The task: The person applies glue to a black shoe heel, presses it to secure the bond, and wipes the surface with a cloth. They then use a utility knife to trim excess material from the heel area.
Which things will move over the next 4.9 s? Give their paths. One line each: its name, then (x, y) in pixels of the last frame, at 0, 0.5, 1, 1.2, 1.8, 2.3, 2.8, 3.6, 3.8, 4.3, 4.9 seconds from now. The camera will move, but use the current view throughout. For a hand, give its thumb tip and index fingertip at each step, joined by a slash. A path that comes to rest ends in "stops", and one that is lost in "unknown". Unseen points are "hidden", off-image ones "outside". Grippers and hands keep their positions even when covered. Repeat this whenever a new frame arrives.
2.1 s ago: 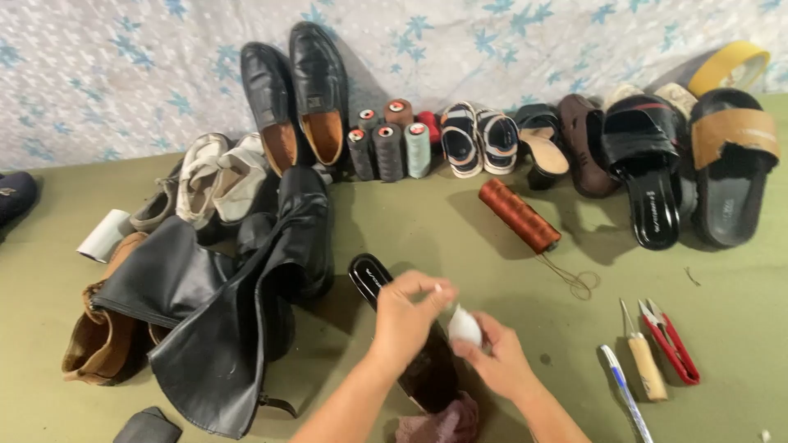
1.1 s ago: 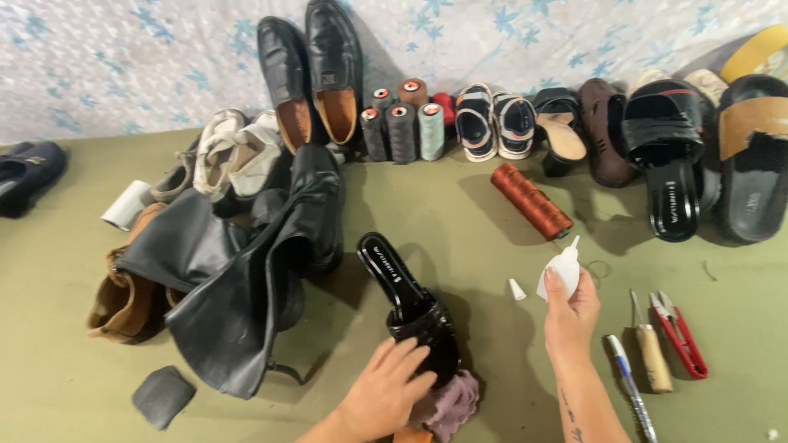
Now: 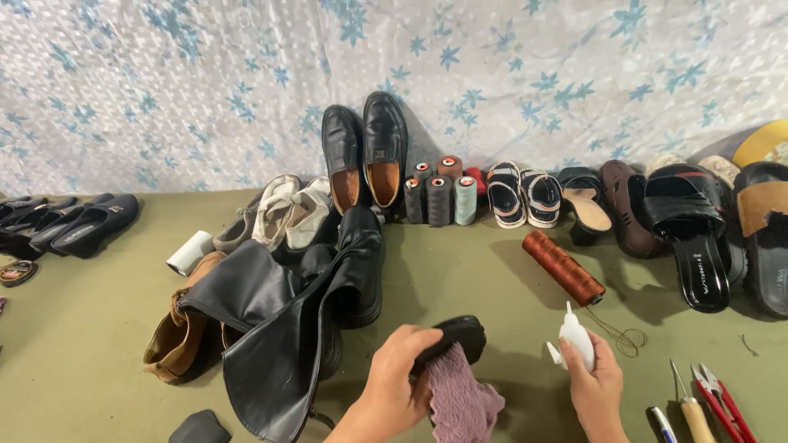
glossy black slide sandal: (453, 340) (462, 342) (422, 342) (423, 342) (439, 337) (456, 369) (466, 379) stops
white glue bottle: (575, 342) (570, 343) (562, 346) (559, 347) (560, 377) outside (578, 442) (570, 441) (574, 436) (565, 439) (559, 436)
pink cloth: (462, 396) (465, 393) (421, 413) outside stops
left hand: (431, 363)/(436, 335) (439, 362)/(454, 330) (400, 339)/(410, 312) (401, 343)/(411, 317) (419, 347)/(435, 354) (460, 411)/(464, 409) (483, 435)/(486, 426) (486, 430)/(488, 426) (483, 427)/(485, 428) (481, 426)/(485, 424) (469, 405)/(455, 393)
right hand: (566, 344)/(575, 333) (562, 342)/(567, 332) (552, 346)/(563, 331) (547, 350)/(561, 337) (552, 382)/(563, 359) outside/(576, 438) outside/(570, 409) (537, 431)/(557, 408) (546, 426)/(559, 403) (534, 432)/(549, 410) (529, 431)/(541, 405)

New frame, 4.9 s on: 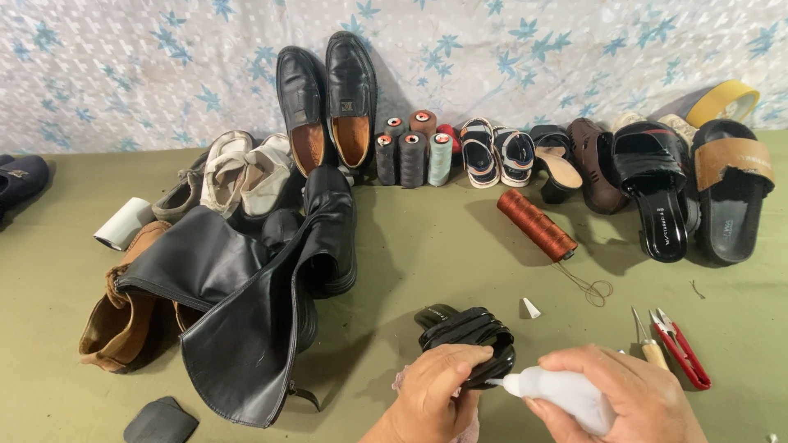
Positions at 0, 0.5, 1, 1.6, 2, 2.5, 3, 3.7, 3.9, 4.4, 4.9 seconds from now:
glossy black slide sandal: (468, 341) (469, 341) (463, 334) (477, 321) (457, 269) (446, 283) (446, 285) (457, 298) (456, 300) (447, 287) (446, 290)
white glue bottle: (561, 393) (553, 396) (617, 365) (592, 304) (578, 288) (584, 289) (559, 286) stops
small white conical bottle cap: (531, 309) (531, 309) (531, 309) (531, 309) (531, 309) (531, 309) (531, 309) (531, 309) (532, 308) (554, 288) (585, 262)
left hand: (472, 371)/(467, 363) (472, 373)/(479, 357) (467, 370)/(474, 347) (492, 348)/(484, 333) (461, 287)/(461, 275) (450, 307)/(452, 296) (454, 310)/(450, 292) (492, 335)/(465, 314) (488, 330)/(468, 319) (471, 316)/(463, 307) (474, 321)/(466, 310)
right hand: (534, 391)/(548, 366) (527, 396)/(543, 374) (608, 380)/(618, 343) (583, 307)/(598, 288) (570, 286)/(589, 279) (567, 298)/(622, 287) (553, 291)/(570, 277) (525, 319)/(538, 298) (526, 318)/(530, 304) (523, 317)/(516, 306) (584, 264)/(582, 257)

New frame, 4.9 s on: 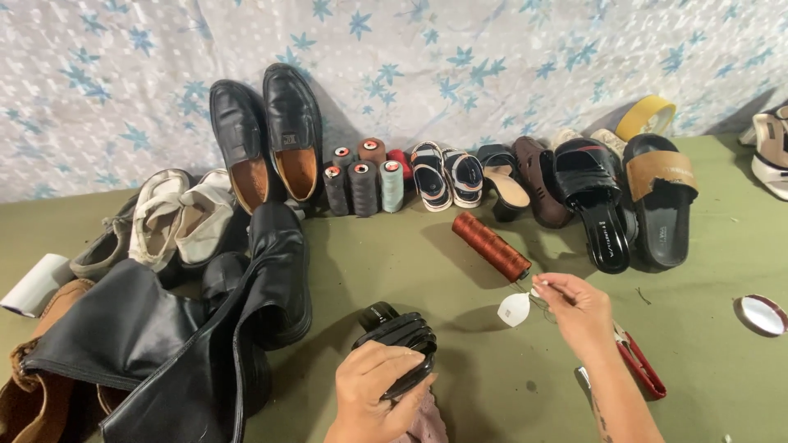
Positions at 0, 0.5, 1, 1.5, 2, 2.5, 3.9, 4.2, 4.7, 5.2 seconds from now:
glossy black slide sandal: (399, 341) (396, 340) (396, 339) (385, 333) (393, 338) (398, 333) (403, 334) (405, 334) (407, 335) (402, 338)
left hand: (430, 372)/(421, 360) (428, 370)/(419, 362) (429, 371)/(419, 360) (405, 366)/(400, 352) (414, 369)/(393, 342) (413, 369)/(407, 357) (420, 373)/(409, 364) (414, 374)/(409, 358) (255, 377)/(315, 282) (271, 370)/(342, 292)
right hand: (538, 289)/(535, 281) (525, 292)/(521, 286) (522, 297)/(533, 278) (411, 386)/(402, 342) (420, 370)/(404, 354) (418, 368)/(405, 353) (422, 367)/(412, 354) (423, 366)/(411, 354) (426, 361)/(415, 345) (423, 366)/(410, 351)

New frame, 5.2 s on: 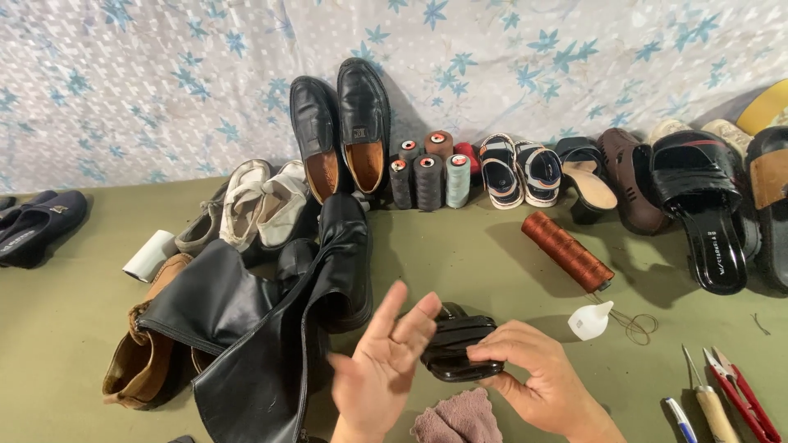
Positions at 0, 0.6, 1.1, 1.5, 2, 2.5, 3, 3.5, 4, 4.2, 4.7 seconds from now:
glossy black slide sandal: (461, 342) (463, 336) (462, 339) (461, 337) (462, 337) (458, 336) (459, 337) (457, 336) (469, 362) (466, 376) (430, 330)
left hand: (332, 358)/(402, 288) (465, 372)/(461, 355) (305, 368)/(367, 279) (291, 365)/(361, 279) (304, 350)/(369, 285) (470, 375)/(465, 358) (469, 379)/(463, 359) (476, 380)/(470, 356) (441, 382)/(441, 353) (386, 347)/(388, 335) (340, 333)/(332, 314)
right hand: (481, 374)/(468, 356) (485, 369)/(474, 350) (484, 369)/(474, 351) (486, 369)/(474, 348) (482, 370)/(474, 351) (483, 372)/(473, 351) (483, 373)/(473, 352) (480, 373)/(471, 348) (505, 396)/(475, 375) (501, 416)/(475, 394) (432, 385)/(419, 366)

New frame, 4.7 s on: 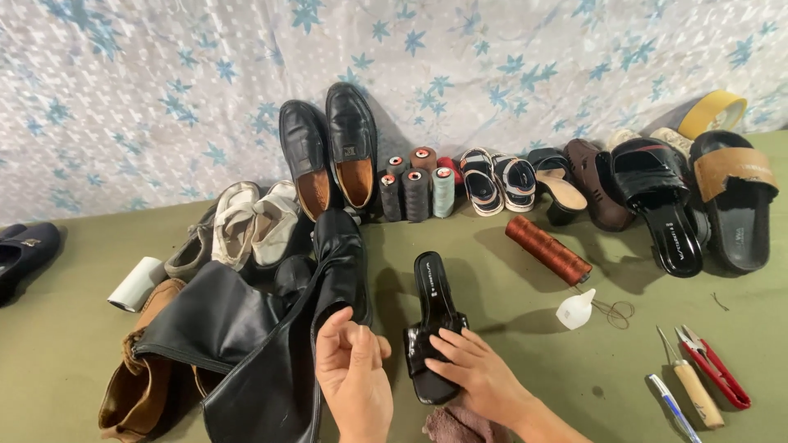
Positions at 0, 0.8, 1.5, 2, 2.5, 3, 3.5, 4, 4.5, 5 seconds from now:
glossy black slide sandal: (436, 329) (448, 330) stops
left hand: (362, 331)/(352, 313) (386, 316)/(393, 307) (395, 319)/(387, 299) (426, 345)/(428, 313) (401, 333)/(441, 320) (402, 333)/(448, 324) (411, 334)/(450, 326) (454, 353)/(460, 357) (456, 370)/(448, 326) (451, 401)/(446, 333)
right hand: (442, 382)/(429, 364) (408, 367)/(423, 321) (420, 372)/(432, 325) (469, 363)/(458, 342) (471, 356)/(469, 335) (472, 354)/(470, 344) (476, 353)/(472, 344) (463, 364)/(462, 338) (455, 391)/(467, 324) (465, 393)/(466, 324)

